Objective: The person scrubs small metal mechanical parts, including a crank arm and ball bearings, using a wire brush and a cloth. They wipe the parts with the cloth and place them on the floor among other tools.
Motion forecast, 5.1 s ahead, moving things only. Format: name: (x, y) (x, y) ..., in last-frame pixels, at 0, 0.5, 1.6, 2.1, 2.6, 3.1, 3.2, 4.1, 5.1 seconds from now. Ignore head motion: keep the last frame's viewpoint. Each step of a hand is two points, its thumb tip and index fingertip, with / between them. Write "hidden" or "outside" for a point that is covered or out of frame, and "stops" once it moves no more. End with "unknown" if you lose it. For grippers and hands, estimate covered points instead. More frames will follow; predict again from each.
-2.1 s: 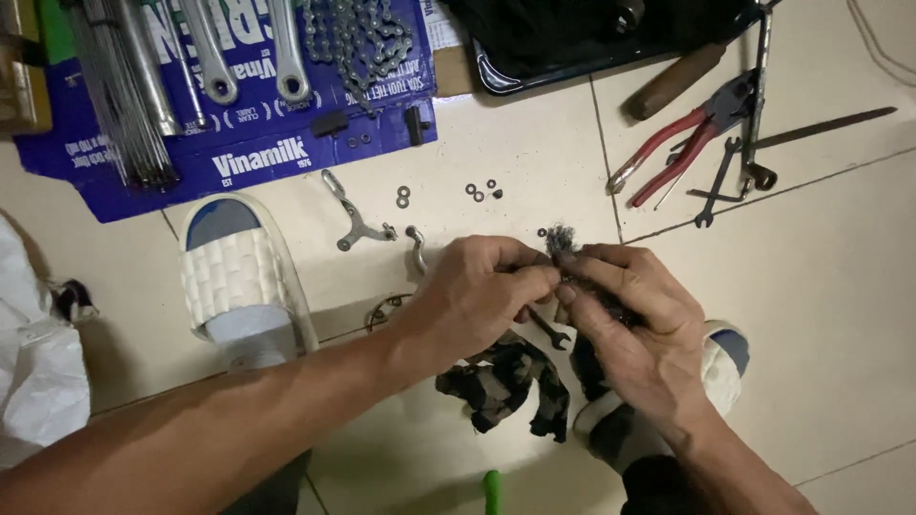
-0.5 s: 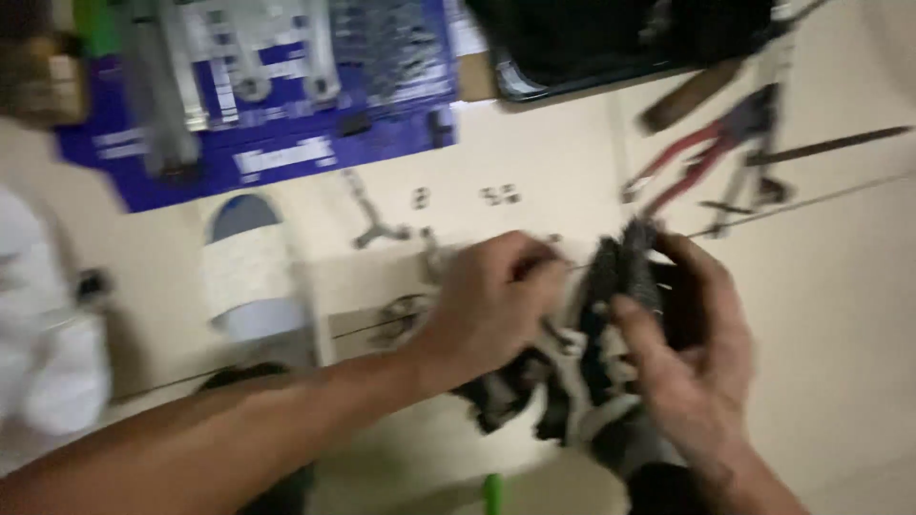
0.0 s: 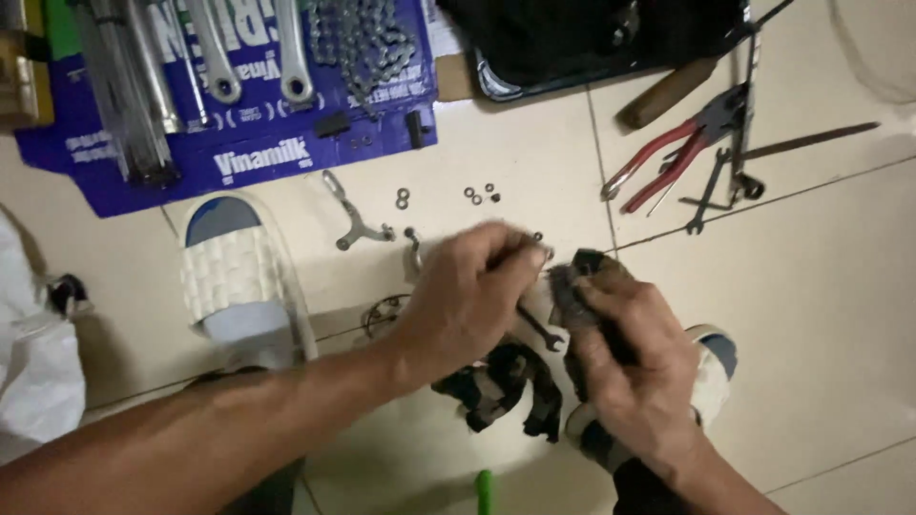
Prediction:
steel wool pad: (575, 300) (594, 284) (597, 284) (607, 276) (598, 271) (576, 260) (582, 260) (602, 259) (584, 245)
small metal washer: (548, 253) (556, 249) (554, 269) (551, 271) (559, 271) (565, 280) (569, 281) (567, 283) (532, 274)
left hand: (535, 256)/(541, 269) (539, 256)/(548, 258) (539, 272)/(540, 275) (538, 276)/(540, 281) (540, 274)/(542, 275) (557, 285)/(563, 307) (552, 286)/(560, 299) (548, 289)/(555, 291) (519, 270)/(524, 278)
right hand: (577, 328)/(579, 292) (609, 316)/(610, 248) (597, 327)/(605, 284) (610, 306)/(618, 280) (606, 282)/(585, 242) (567, 302)/(570, 269) (565, 302)/(579, 273) (601, 291)/(611, 257) (564, 291)/(556, 258)

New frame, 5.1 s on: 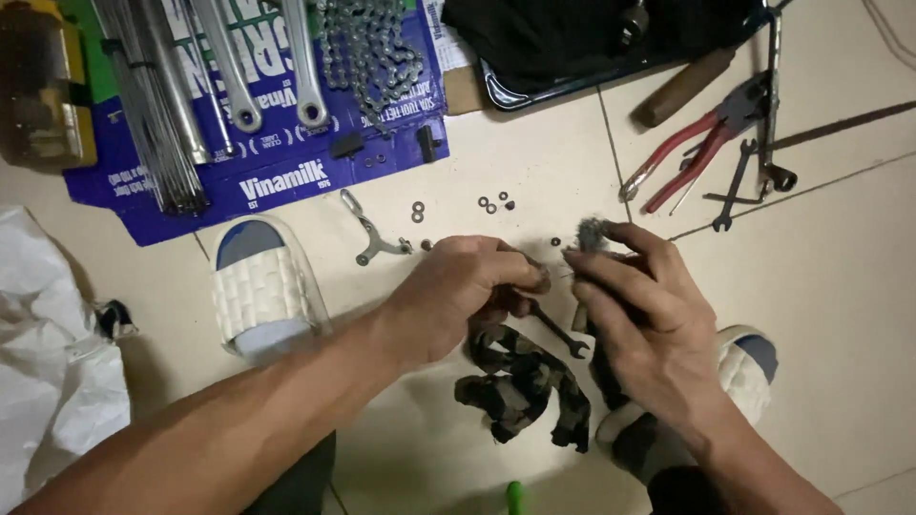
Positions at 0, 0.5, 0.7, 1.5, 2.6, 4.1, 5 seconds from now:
steel wool pad: (597, 246) (579, 316) (579, 317) (586, 284) (592, 260) (639, 283) (605, 259)
bunched camouflage cloth: (601, 360) (610, 371) (610, 371) (599, 370) (601, 368) (597, 330) (606, 361)
small metal washer: (545, 278) (561, 289) (562, 285) hidden (566, 287) (567, 273) hidden
left hand: (531, 274)/(537, 282) (547, 293)/(549, 296) (550, 294)/(556, 292) (548, 288)/(555, 295) (548, 294)/(560, 295) (552, 282)/(562, 282) (545, 296)/(546, 301)
right hand: (579, 294)/(568, 260) (572, 293)/(560, 272) (575, 291)/(563, 269) (584, 319)/(586, 278) (576, 311)/(574, 278) (626, 307)/(649, 267) (576, 322)/(570, 270)

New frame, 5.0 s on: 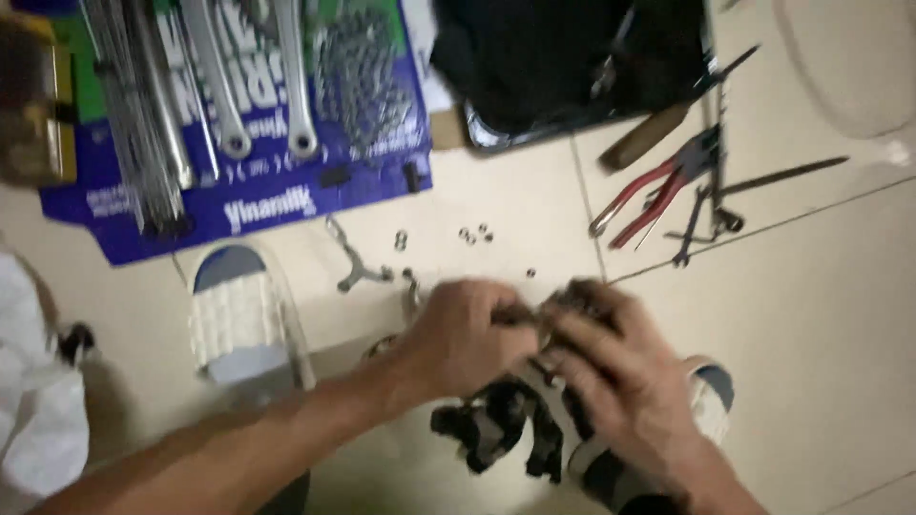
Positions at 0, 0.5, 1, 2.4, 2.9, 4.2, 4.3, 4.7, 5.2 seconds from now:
steel wool pad: (575, 306) (594, 314) (598, 317) (576, 341) (600, 315) (583, 337) (565, 345) (580, 319) (530, 320)
bunched camouflage cloth: (578, 401) (612, 301) (633, 308) (582, 304) (578, 377) (567, 395) (576, 383) (577, 387) (587, 340)
camouflage cloth strip: (498, 425) (498, 425) (498, 425) (498, 425) (498, 425) (498, 425) (498, 425) (498, 425) (477, 417)
small metal washer: hidden hidden hidden (527, 310) (528, 326) (526, 334) (521, 334) (516, 325) (486, 328)
left hand: (522, 340)/(523, 344) (528, 343)/(531, 359) (527, 344)/(529, 362) (519, 314)/(529, 326) (515, 335)/(522, 339) (515, 340)/(517, 349) (513, 342)/(521, 349) (508, 326)/(504, 333) (483, 335)/(476, 336)
right hand: (551, 364)/(544, 315) (546, 364)/(545, 336) (543, 367)/(539, 343) (560, 360)/(575, 319) (583, 329)/(588, 295) (570, 353)/(576, 294) (544, 365)/(556, 297) (559, 325)/(578, 289) (491, 386)/(497, 385)

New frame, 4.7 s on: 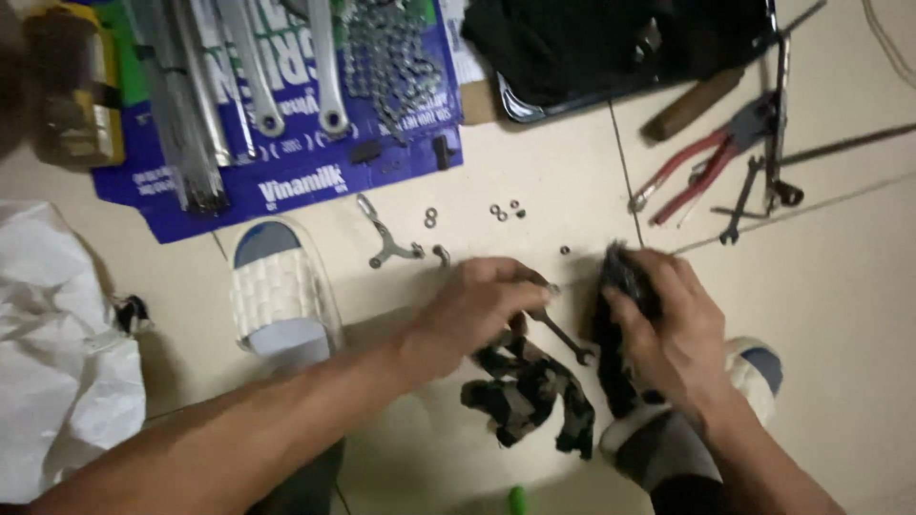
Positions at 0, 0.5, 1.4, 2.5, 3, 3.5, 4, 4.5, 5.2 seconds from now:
steel wool pad: (627, 280) (569, 287) stops
bunched camouflage cloth: (618, 358) (635, 307) stops
camouflage cloth strip: (528, 392) (510, 385) (523, 351) (526, 327) (536, 315) (523, 327) (520, 328) (519, 324) (478, 372)
small metal washer: (552, 290) (520, 293) (510, 330) hidden hidden hidden hidden hidden hidden
left hand: (544, 291)/(539, 299) (516, 300)/(510, 303) (503, 331)/(496, 338) (503, 317)/(511, 342) (507, 325)/(510, 327) (493, 338)/(516, 329) (485, 340)/(507, 327) (501, 329)/(504, 341) (434, 136)/(433, 127)
right hand: (600, 292)/(623, 253) (524, 354)/(531, 354) (543, 334)/(555, 337) (532, 355)/(521, 323) (550, 352)/(550, 318) (538, 341)/(528, 332) (538, 339)/(528, 330) (543, 361)/(530, 351) (499, 435)/(491, 425)

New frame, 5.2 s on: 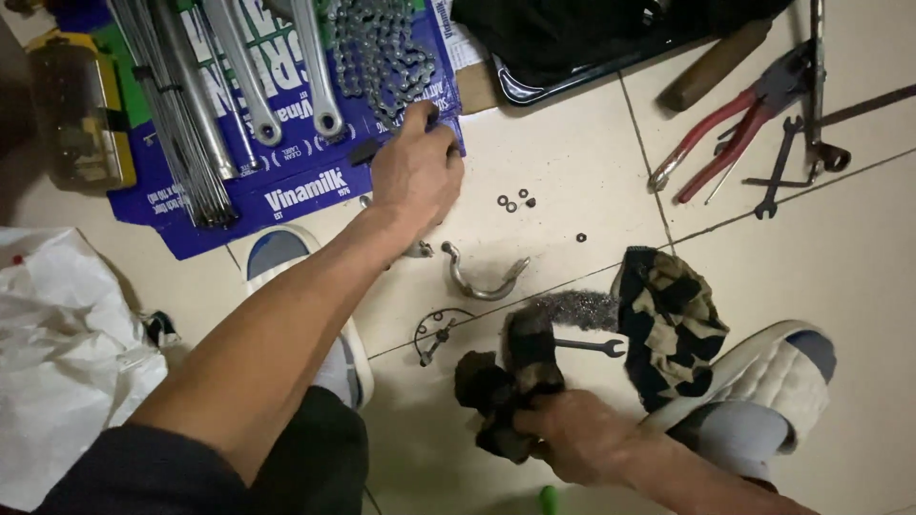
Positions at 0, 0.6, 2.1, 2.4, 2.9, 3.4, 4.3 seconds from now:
steel wool pad: (578, 309) (578, 309) (578, 309) (578, 309) (578, 309) (561, 379) hidden
camouflage cloth strip: (512, 383) outside stops
small dark metal washer: (581, 237) (581, 237) (584, 283) (588, 285) (598, 298) (589, 323) hidden
left hand: (451, 153)/(450, 144) (433, 154)/(434, 126) (579, 284)/(575, 274) (577, 290)/(579, 274) (588, 296)/(592, 283) (571, 334)/(593, 328) outside
right hand: (534, 451)/(526, 441) (572, 355)/(565, 341) (597, 290)/(603, 269) (598, 298)/(606, 281) (604, 306)/(614, 288) (585, 372)/(569, 337) unknown

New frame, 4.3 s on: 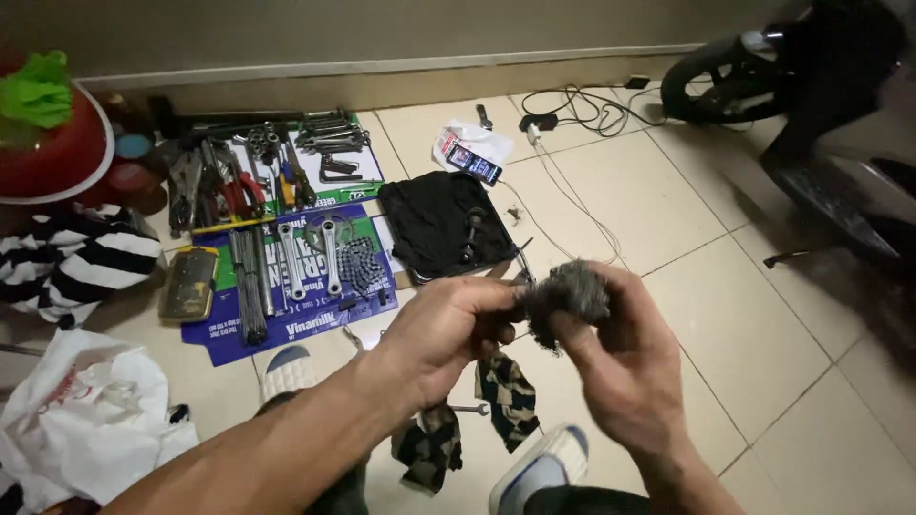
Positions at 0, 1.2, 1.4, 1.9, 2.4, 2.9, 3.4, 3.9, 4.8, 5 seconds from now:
steel wool pad: (570, 296) (639, 356) (640, 316) (614, 338) (592, 379) (656, 334) (639, 377) (644, 331) (664, 361) (616, 359)
left hand: (513, 296)/(526, 304) (562, 356)/(576, 353) (568, 373)/(586, 368) (569, 362)/(588, 350) (571, 362)/(595, 361) (570, 369)/(586, 363) (566, 338)/(580, 331) (565, 362)/(574, 356) (586, 341)/(604, 333) (580, 337)/(598, 332)
right hand: (554, 327)/(561, 273) (627, 378)/(627, 341) (631, 329)/(629, 308) (613, 351)/(613, 342) (597, 399)/(611, 370) (646, 344)/(648, 320) (626, 393)/(634, 362) (627, 331)/(628, 313) (652, 382)/(674, 355) (601, 372)/(608, 361)

